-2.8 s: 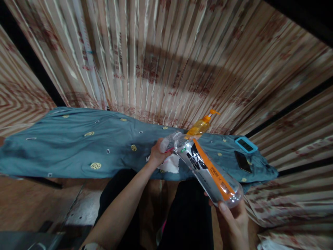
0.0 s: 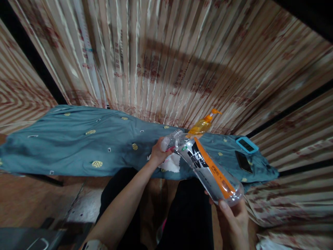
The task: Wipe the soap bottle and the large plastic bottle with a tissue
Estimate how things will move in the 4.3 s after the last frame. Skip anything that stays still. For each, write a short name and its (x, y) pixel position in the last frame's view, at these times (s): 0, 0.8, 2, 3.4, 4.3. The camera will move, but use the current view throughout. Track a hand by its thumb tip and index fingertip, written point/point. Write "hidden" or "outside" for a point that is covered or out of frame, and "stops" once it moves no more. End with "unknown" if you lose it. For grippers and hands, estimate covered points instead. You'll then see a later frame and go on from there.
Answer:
right hand: (219, 196)/(230, 179) (218, 196)/(230, 179) (218, 195)/(230, 178) (217, 195)/(227, 179) (213, 191)/(220, 177)

